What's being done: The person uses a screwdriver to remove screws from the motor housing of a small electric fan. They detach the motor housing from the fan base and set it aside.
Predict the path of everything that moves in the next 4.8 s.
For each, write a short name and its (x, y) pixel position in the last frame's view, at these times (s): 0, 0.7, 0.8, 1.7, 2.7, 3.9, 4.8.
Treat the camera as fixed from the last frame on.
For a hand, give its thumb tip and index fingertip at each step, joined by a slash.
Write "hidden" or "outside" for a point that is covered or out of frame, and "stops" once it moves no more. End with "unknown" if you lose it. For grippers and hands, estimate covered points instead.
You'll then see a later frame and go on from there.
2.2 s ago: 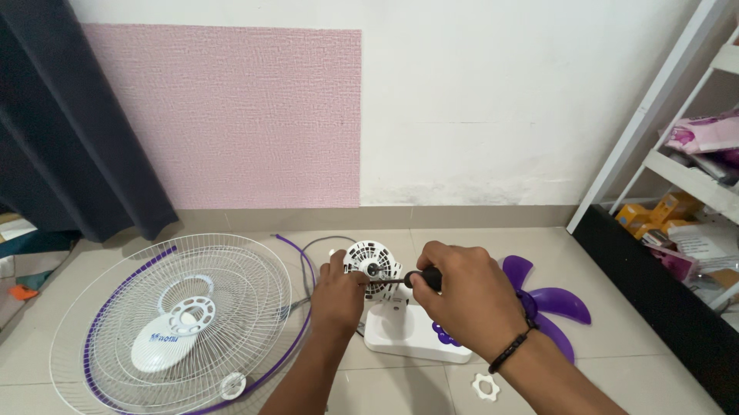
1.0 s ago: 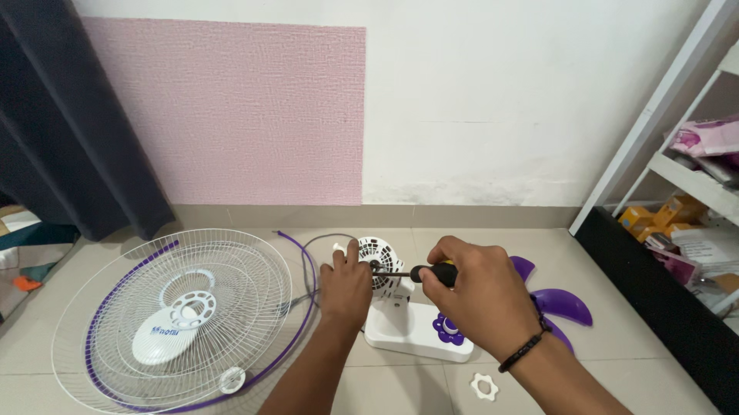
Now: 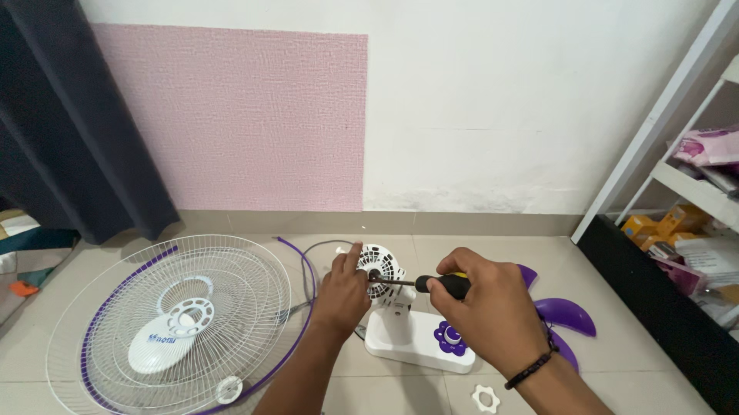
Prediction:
black and yellow screwdriver: (430, 284) (431, 284) (430, 283) (443, 276) (425, 295) (412, 300) (413, 303)
left hand: (363, 283)/(357, 284) (359, 292)/(343, 259) (359, 292)/(341, 254) (357, 293)/(360, 281) (354, 300)/(364, 285) (357, 297)/(361, 283) (360, 303)/(363, 277)
right hand: (429, 284)/(444, 273) (434, 281)/(449, 281) (435, 279)/(447, 276) (460, 269)/(467, 271) (425, 295)/(440, 286) (414, 315)/(430, 290) (419, 317)/(421, 304)

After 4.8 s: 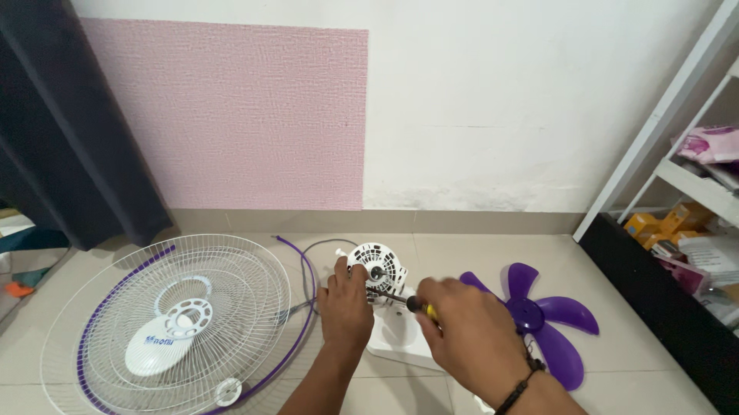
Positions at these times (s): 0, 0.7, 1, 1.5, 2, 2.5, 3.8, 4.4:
black and yellow screwdriver: (416, 304) (439, 294) (437, 295) (436, 286) stops
left hand: (361, 303)/(364, 277) (377, 307)/(366, 285) (367, 298)/(366, 287) (363, 293)/(365, 287) (359, 293)/(357, 281) (360, 288)/(356, 277) (368, 294)/(357, 279) (369, 293)/(370, 282)
right hand: (422, 319)/(424, 306) (466, 310)/(445, 299) (464, 313)/(445, 299) (436, 302)/(445, 273) (430, 295)/(448, 282) (429, 297)/(442, 281) (438, 298)/(439, 287) (440, 286)/(450, 291)

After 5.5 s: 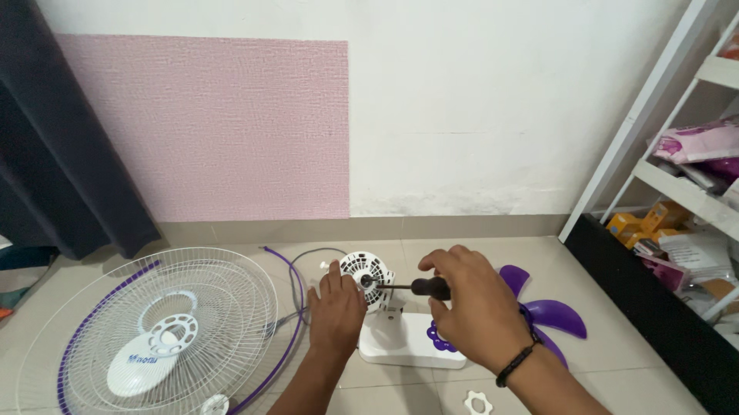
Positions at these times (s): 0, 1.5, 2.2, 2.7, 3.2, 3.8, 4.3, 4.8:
black and yellow screwdriver: (423, 287) (423, 284) (422, 284) (421, 288) (403, 295) (414, 282) (413, 278) (426, 278)
left hand: (360, 294)/(348, 287) (324, 386)/(319, 386) (373, 278)/(371, 269) (366, 290)/(372, 273) (365, 295)/(372, 273) (366, 302)/(379, 275) (368, 299)/(384, 272) (397, 288)/(401, 283)
right hand: (419, 297)/(416, 261) (437, 295)/(434, 277) (431, 272)/(452, 282) (420, 296)/(409, 250) (407, 287)/(432, 259) (423, 275)/(434, 272) (425, 293)/(410, 258) (403, 275)/(430, 264)

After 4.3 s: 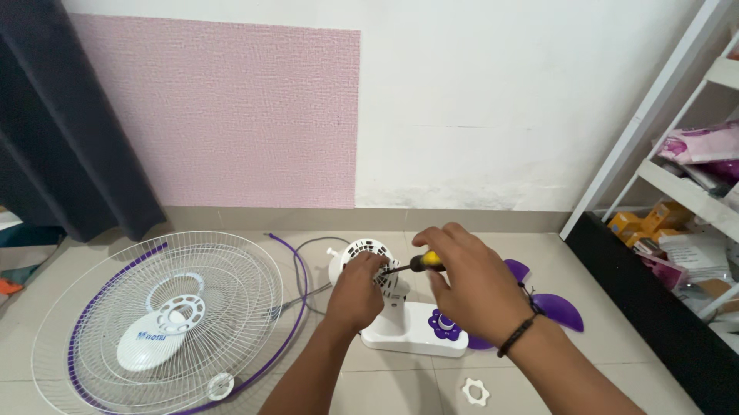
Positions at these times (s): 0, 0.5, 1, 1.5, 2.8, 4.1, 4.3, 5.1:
black and yellow screwdriver: (419, 263) (431, 263) (426, 270) (418, 272) (424, 274) (432, 283) (434, 285) (429, 278)
left hand: (372, 286)/(388, 260) (401, 275)/(405, 271) (397, 290)/(403, 265) (390, 293)/(405, 268) (406, 288)/(405, 273) (400, 304)/(408, 266) (406, 292)/(411, 281) (407, 295)/(404, 272)
right hand: (431, 277)/(417, 244) (410, 259)/(435, 251) (418, 293)/(431, 247) (424, 275)/(430, 254) (426, 283)/(421, 263) (436, 289)/(432, 257) (437, 291)/(439, 265) (422, 282)/(443, 271)

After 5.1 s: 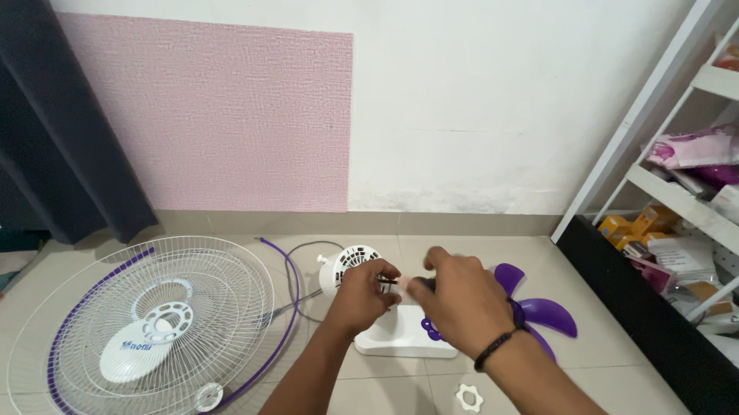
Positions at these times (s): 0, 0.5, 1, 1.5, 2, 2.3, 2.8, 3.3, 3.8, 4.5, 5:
black and yellow screwdriver: (421, 284) (417, 281) (429, 278) (430, 279) (435, 254) (380, 271) (384, 268) (389, 269) (396, 269) stops
white fan motor and base: (389, 314) (387, 308) (387, 304) (379, 302) (378, 302) (366, 300) (373, 302) (378, 297) (379, 297) (375, 301) (366, 301)
left hand: (399, 300)/(396, 277) (390, 305)/(397, 268) (376, 307)/(393, 267) (364, 283)/(370, 262) (348, 291)/(319, 259) (363, 316)/(331, 296) (371, 315)/(341, 245) (368, 308)/(354, 244) (371, 311)/(352, 245) (335, 277)/(317, 245) (314, 279)/(313, 278)
right hand: (414, 288)/(435, 277) (419, 284)/(430, 257) (432, 288)/(437, 275) (434, 292)/(444, 279) (421, 257)/(425, 249) (364, 283)/(376, 280) (375, 273)/(379, 268) (376, 276)/(384, 275) (380, 276)/(387, 275) (377, 276)/(389, 283) (384, 277)/(391, 280)

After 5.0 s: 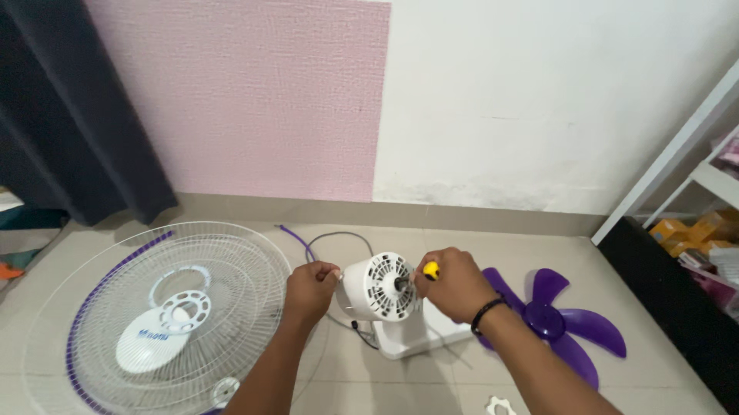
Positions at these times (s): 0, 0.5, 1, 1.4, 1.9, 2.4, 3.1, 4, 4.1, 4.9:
black and yellow screwdriver: (431, 271) (437, 258) (460, 301) (475, 373) (469, 399) outside (445, 407) (453, 385) (452, 386) (462, 383)
white fan motor and base: (393, 302) (380, 307) (394, 300) (395, 292) (398, 288) (402, 285) (404, 281) (417, 285) (418, 292) (418, 293)
left hand: (336, 274)/(335, 272) (345, 328)/(343, 327) (388, 327)/(388, 329) (399, 325)/(401, 324) (406, 319)/(408, 317) (404, 313)/(407, 311) (400, 312)/(406, 313) (412, 272)/(379, 239) (431, 270)/(399, 220) (445, 289)/(413, 248)
right hand: (414, 279)/(422, 282) (420, 258)/(424, 246) (464, 252)/(468, 263) (489, 340)/(502, 356) (478, 375)/(492, 386) outside/(452, 398) outside/(441, 407) (462, 409)/(472, 388) (460, 414)/(468, 381) outside/(467, 389)

